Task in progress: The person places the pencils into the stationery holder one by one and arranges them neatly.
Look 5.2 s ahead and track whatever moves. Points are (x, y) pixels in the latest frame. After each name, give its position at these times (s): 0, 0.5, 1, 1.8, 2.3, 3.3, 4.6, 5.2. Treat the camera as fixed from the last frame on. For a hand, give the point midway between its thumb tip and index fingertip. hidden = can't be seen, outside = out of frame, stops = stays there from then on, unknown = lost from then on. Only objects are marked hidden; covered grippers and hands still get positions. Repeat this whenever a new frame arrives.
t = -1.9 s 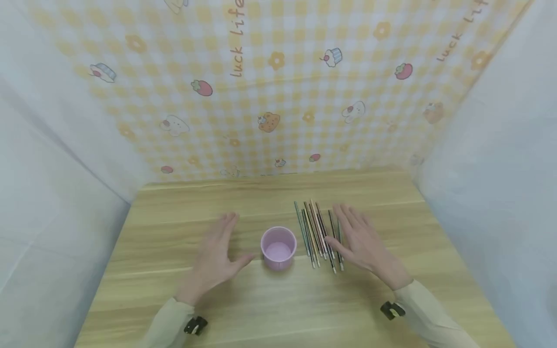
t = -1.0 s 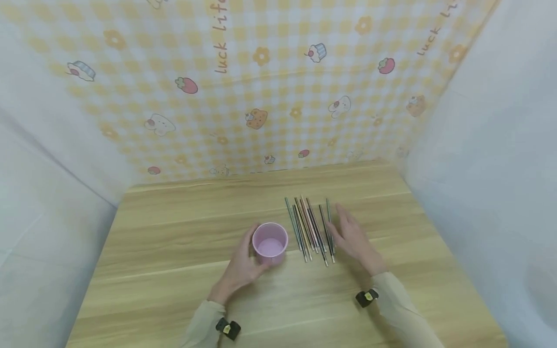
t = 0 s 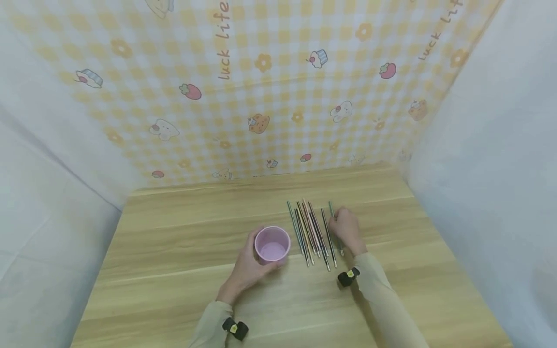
dark green pencil: (336, 228) (337, 226) (335, 211) (309, 180) (283, 199) (270, 226) stops
right hand: (330, 224) (332, 221) (332, 198) (310, 174) (283, 193) (267, 221) (328, 212) (324, 223)

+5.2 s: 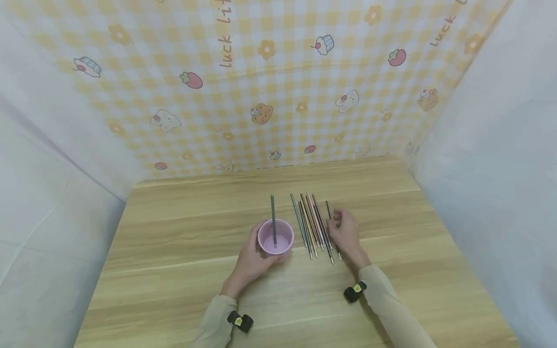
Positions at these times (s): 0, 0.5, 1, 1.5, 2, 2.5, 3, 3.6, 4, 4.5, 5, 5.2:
black pencil: (334, 230) (338, 226) (338, 215) (334, 205) (329, 193) (307, 185) (284, 198) (279, 214) (277, 221) stops
right hand: (329, 217) (332, 214) (334, 202) (332, 194) (329, 186) (307, 180) (282, 192) (276, 207) (276, 213) (289, 201) (308, 192) (313, 195)

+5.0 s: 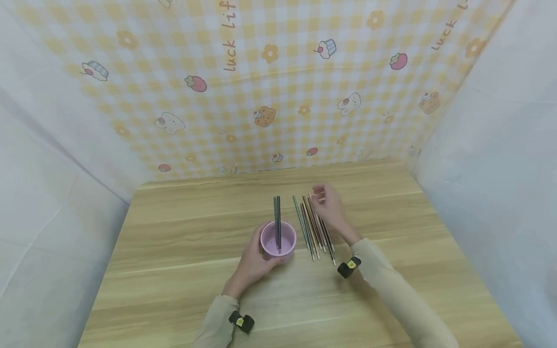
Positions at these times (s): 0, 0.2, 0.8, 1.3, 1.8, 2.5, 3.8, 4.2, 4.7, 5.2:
red pencil: (324, 224) (324, 224) (324, 224) (330, 223) (334, 222) (332, 217) (308, 182) (292, 197) (286, 215) (283, 223)
right hand: (310, 194) (315, 196) (320, 207) (322, 210) (324, 211) (326, 202) (310, 173) (293, 188) (283, 206) (281, 213)

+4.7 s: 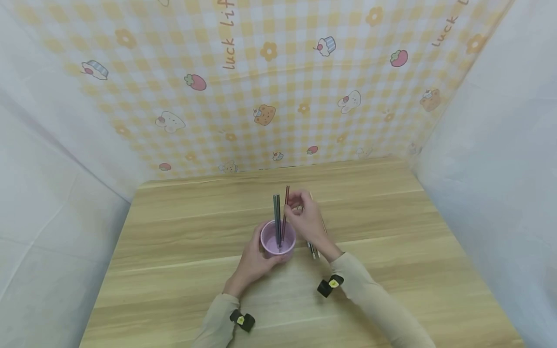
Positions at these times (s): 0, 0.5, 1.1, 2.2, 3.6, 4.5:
dark brown pencil: (327, 235) (327, 235) (327, 235) (327, 235) (338, 233) (337, 209)
right hand: (283, 204) (281, 211) (294, 195) (319, 206) (324, 220) (332, 188)

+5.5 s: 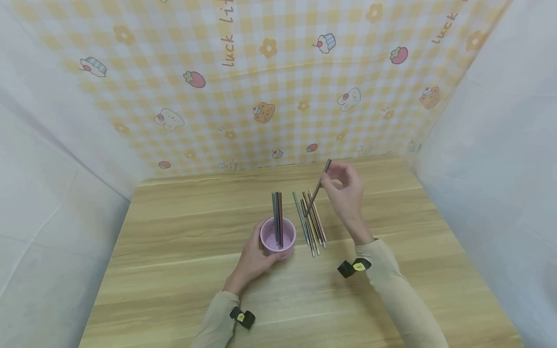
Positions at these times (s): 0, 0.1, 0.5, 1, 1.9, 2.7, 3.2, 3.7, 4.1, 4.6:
dark brown pencil: (318, 189) (312, 189) (292, 200) (287, 215) (280, 221) stops
light orange pencil: (319, 217) (319, 217) (319, 217) (319, 217) (319, 217) (319, 217) (320, 217) (326, 216) (325, 214) (324, 197)
right hand: (323, 171) (318, 172) (294, 184) (284, 198) (297, 198) (311, 200) (314, 205) (319, 207) (318, 205) (318, 185)

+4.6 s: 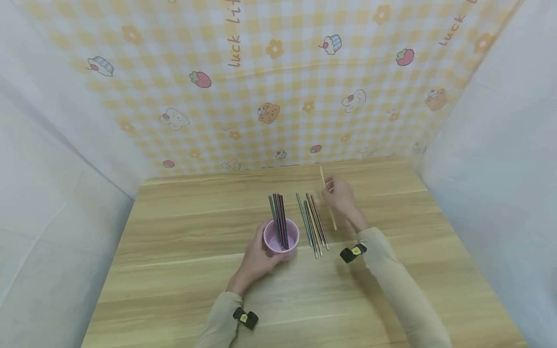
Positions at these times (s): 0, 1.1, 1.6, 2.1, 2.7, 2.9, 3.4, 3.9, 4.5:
light orange pencil: (328, 198) (310, 183) (294, 208) (288, 220) (282, 222) stops
right hand: (322, 186) (308, 181) (292, 199) (285, 212) (305, 196) (311, 192) (315, 204) (318, 209) (322, 211)

